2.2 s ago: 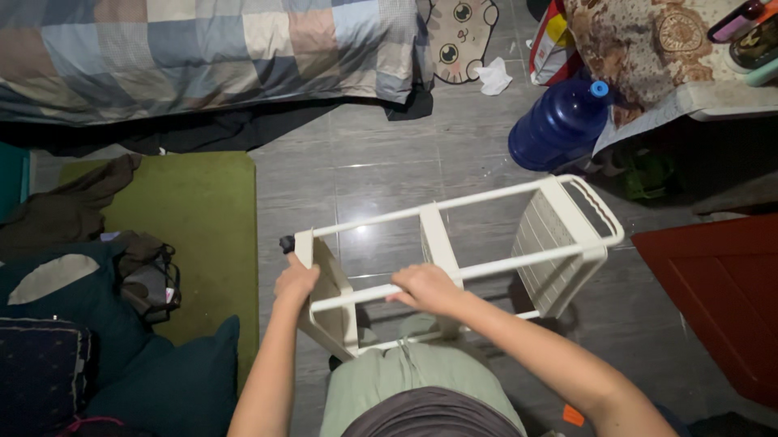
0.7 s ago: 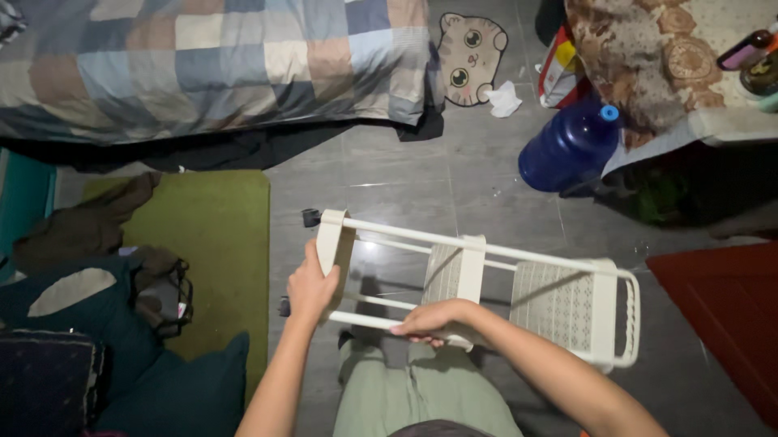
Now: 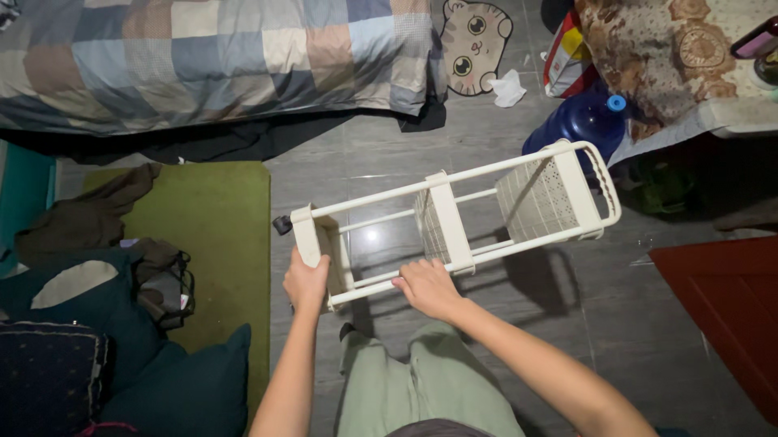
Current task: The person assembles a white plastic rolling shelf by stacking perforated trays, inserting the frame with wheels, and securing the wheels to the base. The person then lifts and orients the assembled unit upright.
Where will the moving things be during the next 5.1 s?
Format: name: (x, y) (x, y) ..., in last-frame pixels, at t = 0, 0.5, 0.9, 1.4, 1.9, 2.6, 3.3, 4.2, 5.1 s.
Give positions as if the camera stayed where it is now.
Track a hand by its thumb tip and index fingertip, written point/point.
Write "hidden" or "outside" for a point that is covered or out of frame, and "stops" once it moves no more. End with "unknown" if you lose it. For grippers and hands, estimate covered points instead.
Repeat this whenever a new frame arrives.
white plastic three-tier rolling shelf: (444, 228) (467, 278) (446, 234) (434, 246) (442, 263) (455, 262) (443, 261) (435, 271) (445, 268)
left hand: (325, 257)/(301, 244) (334, 272)/(314, 251) (324, 257)/(302, 244) (311, 257)/(287, 239) (325, 261)/(301, 240) (329, 253)/(308, 234) (324, 258)/(302, 239) (323, 275)/(299, 258) (338, 274)/(314, 263)
right hand: (394, 283)/(405, 281) (389, 313)/(412, 332) (396, 294)/(407, 285) (374, 300)/(399, 300) (393, 319)/(400, 309) (396, 310)/(403, 303) (393, 311)/(404, 304) (386, 322)/(404, 319) (398, 306)/(417, 302)

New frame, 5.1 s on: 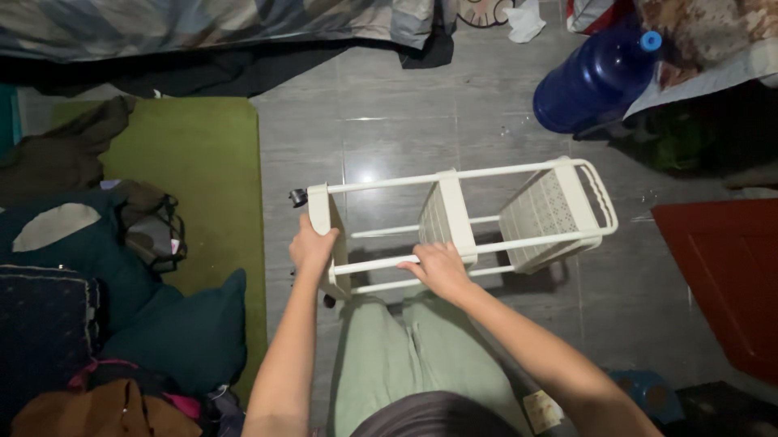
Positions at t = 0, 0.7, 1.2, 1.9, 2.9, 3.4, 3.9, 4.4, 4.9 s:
white plastic three-tier rolling shelf: (450, 228) (458, 230) (455, 227) (458, 238) (450, 223) (450, 242) (449, 246) (429, 200) (441, 227)
left hand: (336, 231)/(311, 219) (341, 234)/(317, 211) (337, 226)/(313, 203) (339, 237)/(318, 206) (326, 237)/(298, 220) (324, 220)/(298, 193) (339, 265)/(306, 243) (327, 211)/(297, 196) (310, 215)/(288, 200)
right hand: (400, 268)/(419, 264) (402, 279)/(423, 286) (399, 275)/(417, 273) (398, 293)/(407, 297) (394, 273)/(410, 271) (390, 271)/(408, 282) (400, 251)/(411, 264) (403, 220)/(409, 212) (381, 217)/(400, 232)

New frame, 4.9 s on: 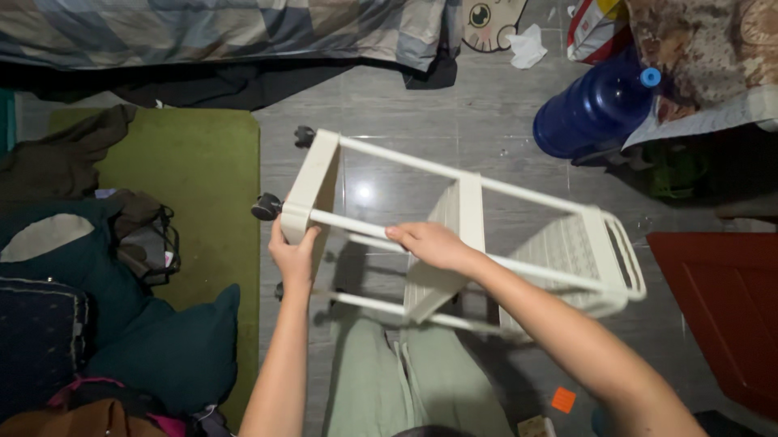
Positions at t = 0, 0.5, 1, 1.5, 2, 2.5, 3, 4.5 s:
white plastic three-tier rolling shelf: (447, 243) (456, 240) (427, 252) (437, 184) (441, 225) (457, 218) (461, 195) (360, 267)
left hand: (318, 226)/(296, 210) (316, 242)/(288, 221) (270, 237)/(250, 234) (313, 220)/(294, 224) (326, 244)/(317, 244) (335, 219)/(312, 208) (341, 204)/(316, 190) (412, 244)/(398, 262)
right hand: (389, 231)/(407, 246) (417, 203)/(428, 241) (461, 171)/(454, 169) (386, 293)/(400, 280) (387, 264)/(402, 251) (391, 271)/(406, 273) (401, 250)/(414, 253) (414, 299)/(430, 269)

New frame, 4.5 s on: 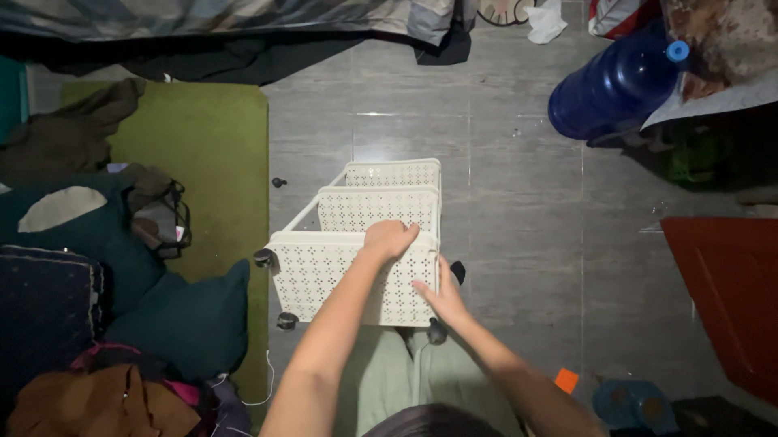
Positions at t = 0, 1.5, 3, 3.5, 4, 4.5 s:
white plastic three-tier rolling shelf: (362, 249) (416, 207) (431, 171) stops
left hand: (417, 227)/(403, 244) (402, 234)/(395, 202) (289, 209)/(261, 186) (255, 220)/(223, 196) (241, 231)/(209, 204) (262, 227)/(236, 201)
right hand: (417, 283)/(435, 253) (470, 222)/(490, 192) (327, 193)/(325, 156) (282, 198)/(275, 164) (275, 205)/(262, 172) (280, 216)/(267, 182)

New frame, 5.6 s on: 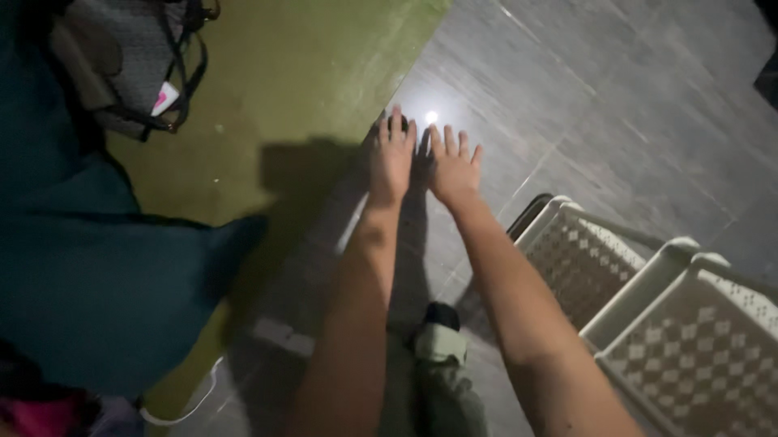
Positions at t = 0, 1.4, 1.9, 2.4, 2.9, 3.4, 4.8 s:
black caster wheel: (399, 124) (443, 141) (537, 216) (705, 315) (741, 354) (775, 357) outside
left hand: (402, 143)/(409, 120) (444, 148)/(448, 138) (540, 225)/(539, 204) (687, 321)/(705, 298) (743, 381)/(713, 333) (753, 373)/(766, 328) (693, 381)/(744, 318)
right hand: (424, 173)/(434, 129) (439, 209)/(456, 143) (518, 269)/(564, 216) (695, 356)/(729, 324) (721, 377)/(766, 350) (757, 356)/outside (767, 365)/outside

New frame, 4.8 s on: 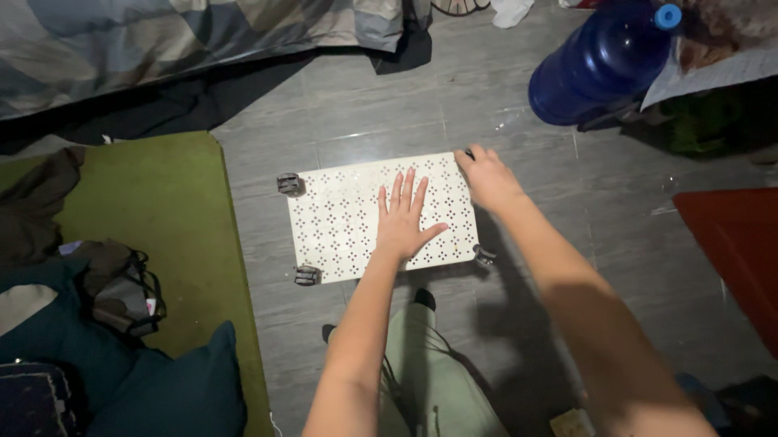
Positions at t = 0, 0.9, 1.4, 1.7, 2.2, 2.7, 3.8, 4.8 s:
black caster wheel: (469, 155) (475, 160) (475, 161) (469, 159) (473, 157) (462, 163) (455, 158) (456, 205)
left hand: (447, 227)/(423, 177) (443, 231)/(424, 177) (442, 230)/(422, 176) (442, 228)/(422, 174) (440, 226)/(420, 171) (441, 229)/(421, 173) (436, 224)/(419, 168) (456, 215)/(461, 184)
right hand: (470, 181)/(458, 153) (471, 171)/(467, 142) (474, 169)/(467, 153) (482, 169)/(464, 161) (462, 175)/(482, 145) (458, 162)/(475, 165) (444, 162)/(463, 146) (451, 215)/(462, 189)

